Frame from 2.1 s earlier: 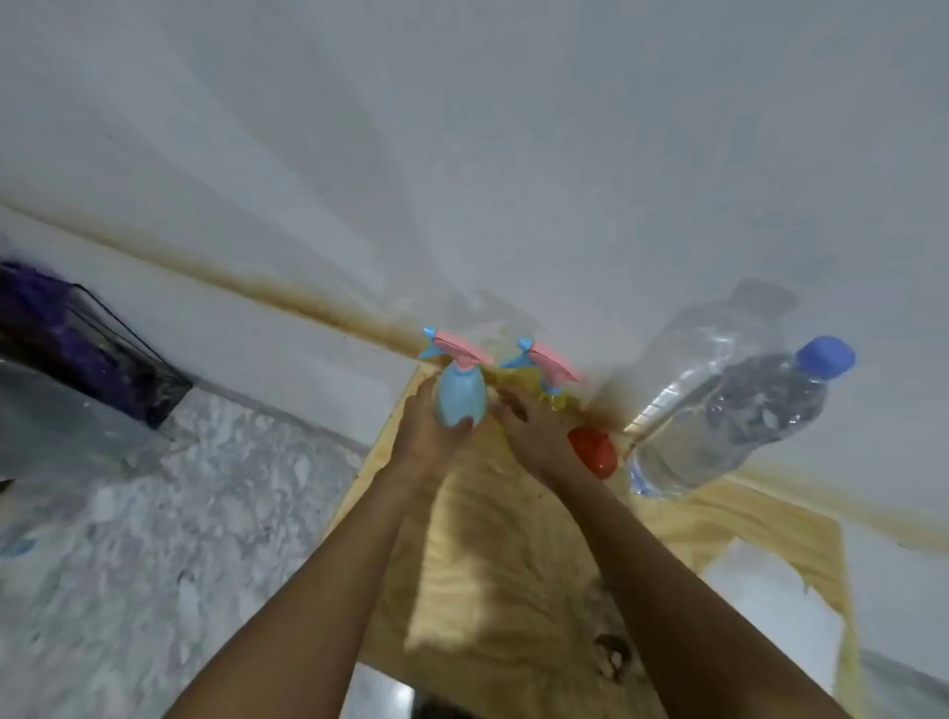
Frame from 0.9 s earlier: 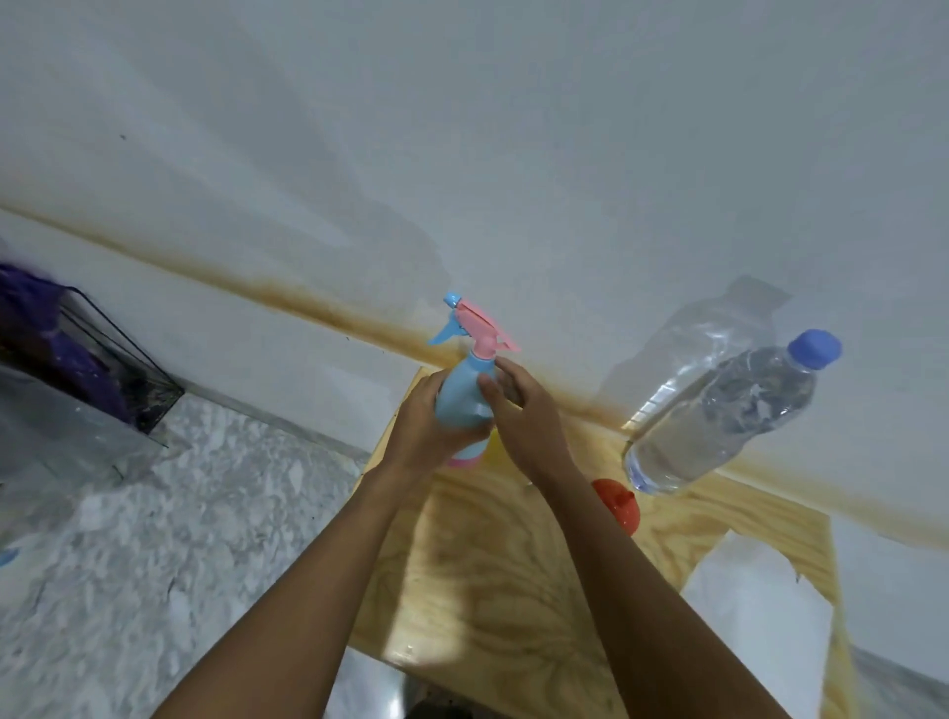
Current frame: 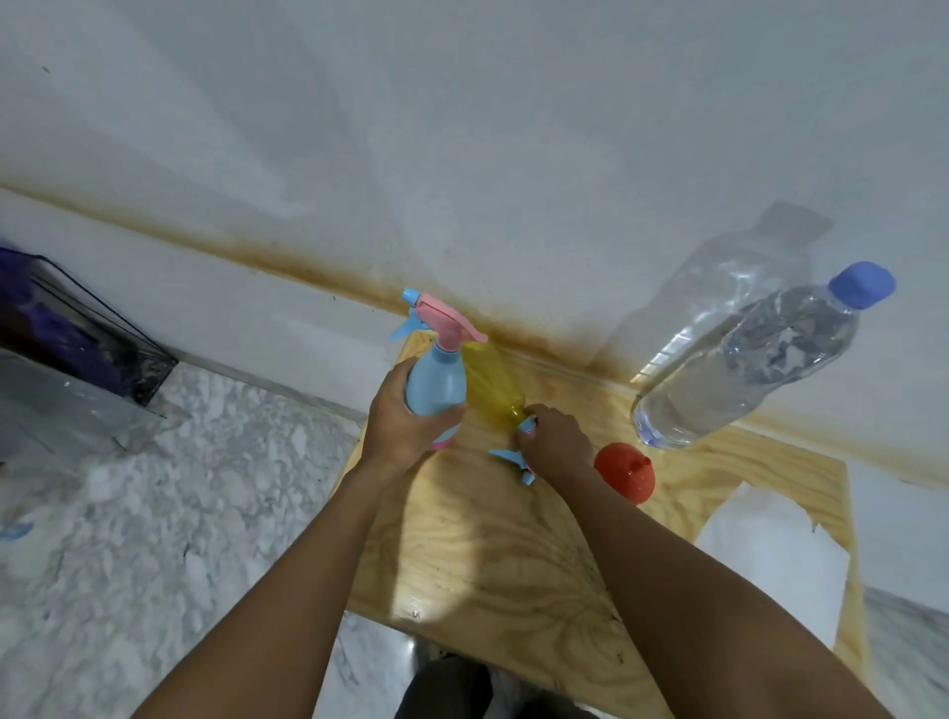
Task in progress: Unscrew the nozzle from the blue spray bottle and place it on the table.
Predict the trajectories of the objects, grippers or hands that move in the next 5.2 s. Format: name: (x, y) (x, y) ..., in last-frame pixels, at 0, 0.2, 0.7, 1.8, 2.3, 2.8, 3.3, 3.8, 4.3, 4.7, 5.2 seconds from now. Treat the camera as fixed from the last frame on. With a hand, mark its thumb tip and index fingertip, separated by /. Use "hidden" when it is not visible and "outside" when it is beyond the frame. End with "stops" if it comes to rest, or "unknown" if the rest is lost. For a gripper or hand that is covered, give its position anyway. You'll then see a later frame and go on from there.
blue spray bottle body: (436, 390) (439, 388) (442, 388) (439, 392) (439, 393) (445, 389) (464, 413) (477, 439) (481, 438) (490, 443) (494, 438)
pink and blue spray nozzle: (442, 319) (448, 316) (450, 319) (444, 333) (445, 332) (445, 293) (469, 303) (474, 316) (500, 327) (532, 317) (526, 319)
yellow spray bottle: (497, 391) (498, 391) (523, 365) (554, 379) (558, 382) (593, 402) stops
left hand: (465, 407)/(432, 365) (469, 403)/(433, 359) (474, 404)/(439, 365) (470, 414)/(437, 370) (472, 413)/(438, 371) (479, 404)/(438, 351) (504, 424)/(470, 364) (507, 443)/(488, 378) (522, 441)/(494, 377) (533, 461)/(512, 383) (538, 451)/(504, 379)
right hand: (517, 429)/(525, 409) (520, 424)/(522, 411) (573, 373)/(568, 365) (586, 343)/(578, 290) (569, 325)/(593, 302) (449, 368)/(474, 338) (453, 331)/(459, 341) (469, 348)/(470, 319) (470, 355)/(491, 330) (483, 352)/(493, 338) (486, 360)/(517, 327)

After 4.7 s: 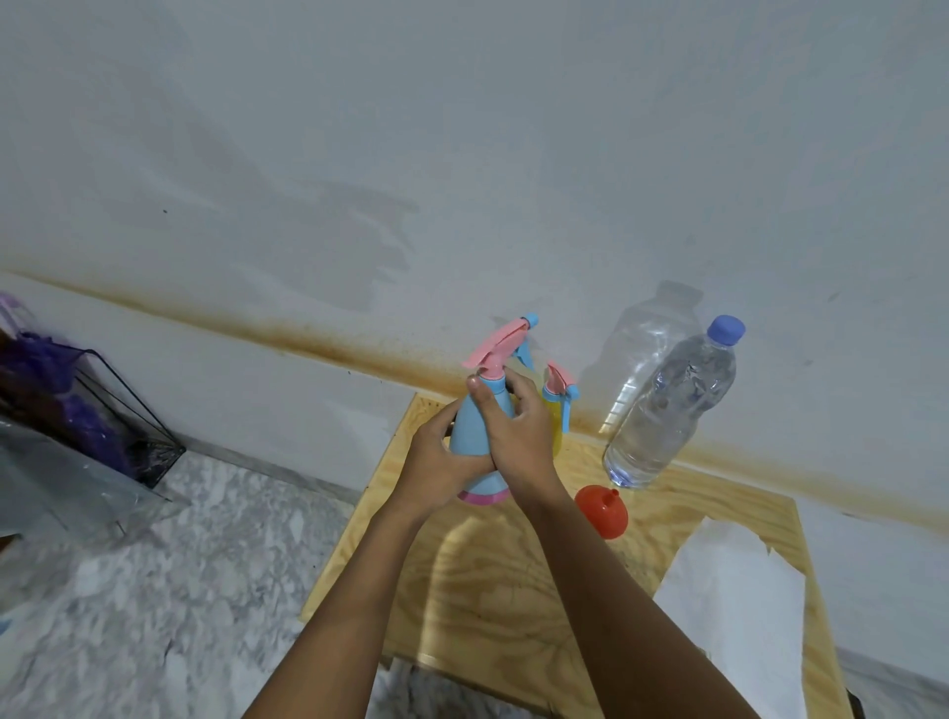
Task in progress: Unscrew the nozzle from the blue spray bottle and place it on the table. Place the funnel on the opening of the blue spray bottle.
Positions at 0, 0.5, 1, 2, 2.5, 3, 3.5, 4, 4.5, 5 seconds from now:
blue spray bottle body: (477, 439) (481, 442) (482, 447) (486, 514) (486, 522) (492, 526) (504, 529) (508, 539) stops
pink and blue spray nozzle: (501, 345) (498, 348) (497, 357) (547, 484) (540, 491) (549, 491) stops
red funnel: (602, 510) (602, 510) (602, 510) (602, 510) (602, 510) (601, 506) (607, 504) (589, 486) (553, 484) (525, 494)
left hand: (509, 453)/(494, 405) (514, 453)/(488, 405) (515, 463)/(484, 415) (514, 537)/(477, 490) (507, 540)/(478, 493) (509, 545)/(482, 501) (524, 545)/(494, 503) (532, 530)/(493, 463) (532, 481)/(533, 462) (498, 468)/(495, 480)
right hand: (471, 375)/(478, 368) (474, 381)/(495, 362) (486, 384)/(493, 378) (546, 505)/(552, 512) (541, 507)/(548, 507) (601, 503)/(625, 496) (621, 491)/(627, 488) (612, 458)/(613, 445) (564, 432)/(552, 437) (548, 476)/(536, 477)

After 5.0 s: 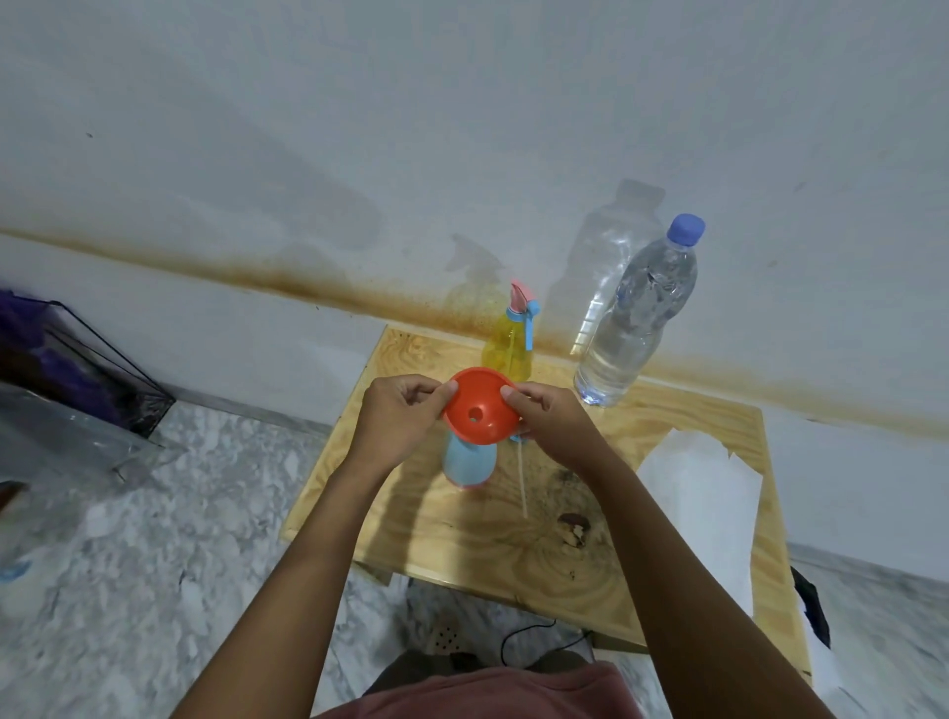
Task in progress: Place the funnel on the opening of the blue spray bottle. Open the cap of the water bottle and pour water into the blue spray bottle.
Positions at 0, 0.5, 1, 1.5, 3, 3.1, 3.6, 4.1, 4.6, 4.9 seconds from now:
clear plastic water bottle: (636, 319) (636, 319) (636, 319) (644, 301) (627, 388) stops
blue bottle cap: (685, 230) (685, 230) (685, 230) (687, 228) (691, 294) stops
left hand: (453, 384)/(452, 396) (446, 388)/(446, 404) (538, 321)/(541, 317) (684, 302)/(643, 267) (699, 348)/(656, 304) (700, 345)/(662, 312) (689, 348)/(634, 303) (689, 348)/(649, 312) (685, 351)/(647, 308) (684, 353)/(667, 323)
right hand: (505, 389)/(495, 392) (500, 389)/(492, 401) (653, 338)/(637, 338) (672, 239)/(682, 224) (653, 286)/(673, 285) (645, 297)/(668, 295) (657, 309)/(647, 291) (653, 309)/(657, 288) (656, 308)/(657, 290) (656, 325)/(646, 259)

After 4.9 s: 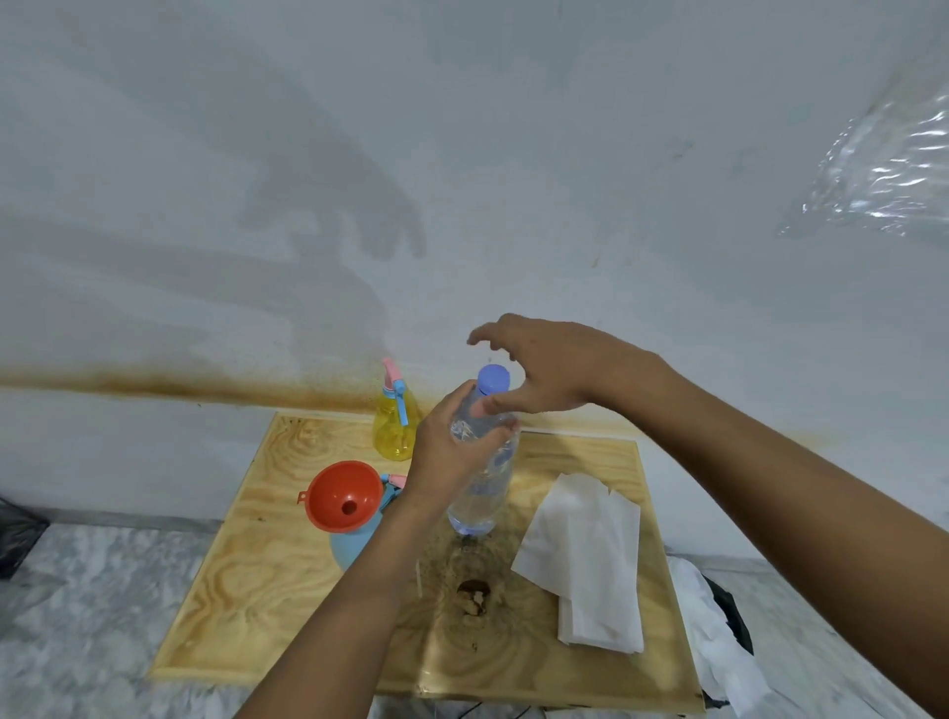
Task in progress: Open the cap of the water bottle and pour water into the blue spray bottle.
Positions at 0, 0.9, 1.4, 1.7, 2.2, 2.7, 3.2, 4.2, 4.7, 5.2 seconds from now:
clear plastic water bottle: (483, 455) (484, 454) (485, 453) (484, 451) (486, 449) (482, 444) (485, 450) (471, 588) (466, 598) (469, 600)
blue bottle cap: (494, 379) (516, 539) (498, 571) stops
left hand: (516, 420)/(501, 394) (520, 419)/(487, 385) (514, 423)/(488, 389) (518, 423)/(492, 383) (490, 426)/(482, 385) (484, 420)/(475, 378) (377, 423)/(350, 382) (364, 522)/(329, 472) stops
right hand: (478, 402)/(470, 342) (503, 550)/(511, 519) (493, 571)/(495, 555) (510, 482)/(533, 443) (463, 465)/(513, 402) (466, 436)/(503, 391) (463, 415)/(486, 354) (404, 525)/(407, 464) (395, 533)/(393, 479) (395, 533)/(396, 485)

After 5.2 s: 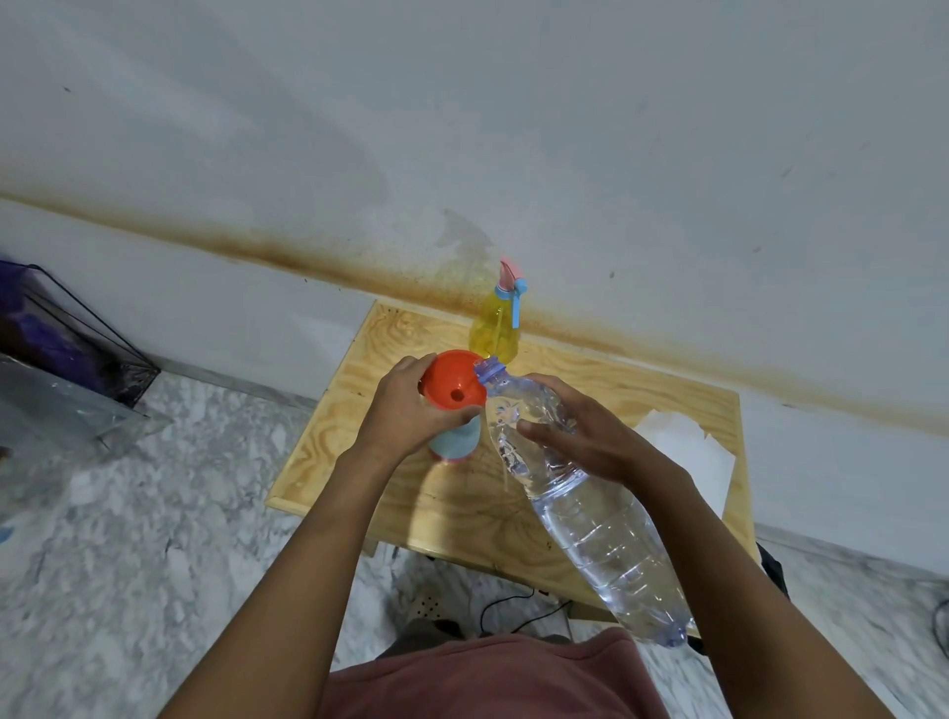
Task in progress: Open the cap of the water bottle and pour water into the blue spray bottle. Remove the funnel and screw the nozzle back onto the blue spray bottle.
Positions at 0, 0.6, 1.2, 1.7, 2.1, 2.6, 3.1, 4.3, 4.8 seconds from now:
red funnel: (454, 381) (455, 382) (454, 381) (452, 380) (459, 381) (465, 379) (465, 376) (460, 376) (531, 411)
clear plastic water bottle: (578, 500) (585, 503) (584, 503) (577, 495) (587, 429) (605, 348) (607, 352) (604, 342) (604, 342)
left hand: (479, 408)/(442, 355) (480, 408)/(443, 353) (478, 407)/(443, 352) (479, 406)/(446, 353) (480, 407)/(445, 355) (482, 408)/(451, 360) (481, 410)/(447, 354) (467, 435)/(439, 364) (465, 417)/(456, 388)
right hand: (519, 422)/(518, 379) (520, 423)/(518, 382) (519, 425)/(516, 383) (518, 420)/(515, 372) (574, 374)/(594, 310) (598, 308)/(650, 278) (596, 324)/(653, 295) (497, 371)/(492, 371) (564, 413)/(561, 405)

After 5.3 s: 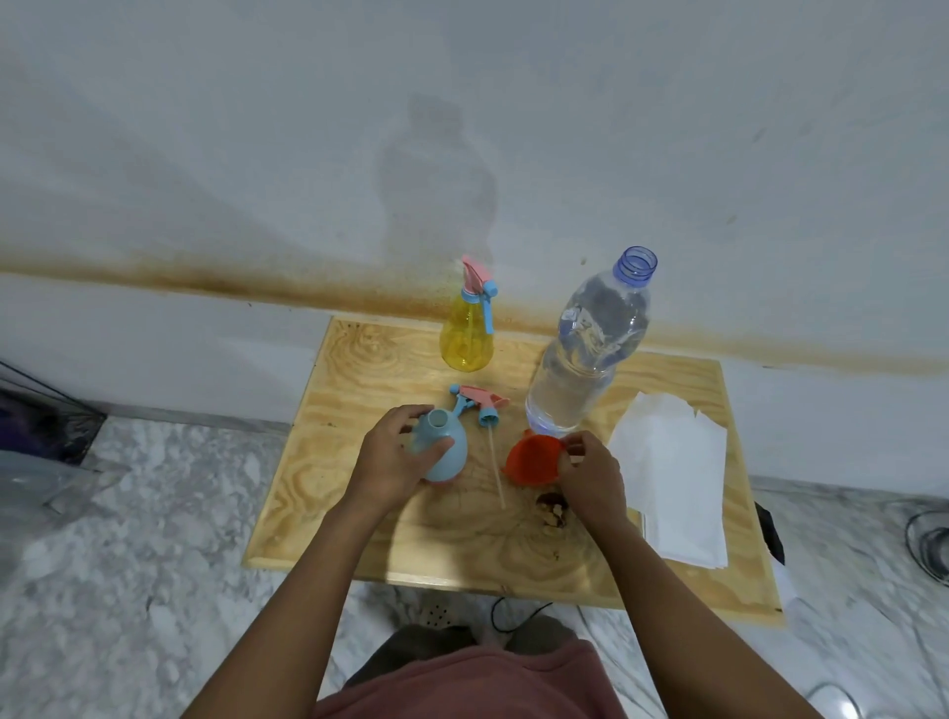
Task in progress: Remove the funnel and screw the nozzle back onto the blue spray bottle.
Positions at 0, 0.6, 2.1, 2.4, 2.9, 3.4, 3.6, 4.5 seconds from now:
blue spray bottle body: (439, 446) (439, 445) (400, 437) (409, 427) (412, 421) (414, 406) (413, 396) (410, 383)
pink and blue spray nozzle: (480, 399) (479, 399) (477, 258) (421, 313) (420, 319) (418, 283) (412, 270) (407, 262)
red funnel: (535, 460) (509, 490) stops
left hand: (449, 438)/(434, 407) (454, 453)/(432, 407) (428, 462)/(393, 404) (439, 449)/(403, 389) (443, 433)/(405, 381) (439, 415)/(410, 357) (437, 407)/(409, 350) (428, 388)/(408, 331)
right hand: (563, 454)/(559, 445) (484, 411)/(490, 400) (463, 293)/(463, 262) (410, 349)/(410, 328) (411, 363)/(417, 339) (405, 343)/(408, 322) (419, 321)/(403, 313) (401, 303)/(399, 298)

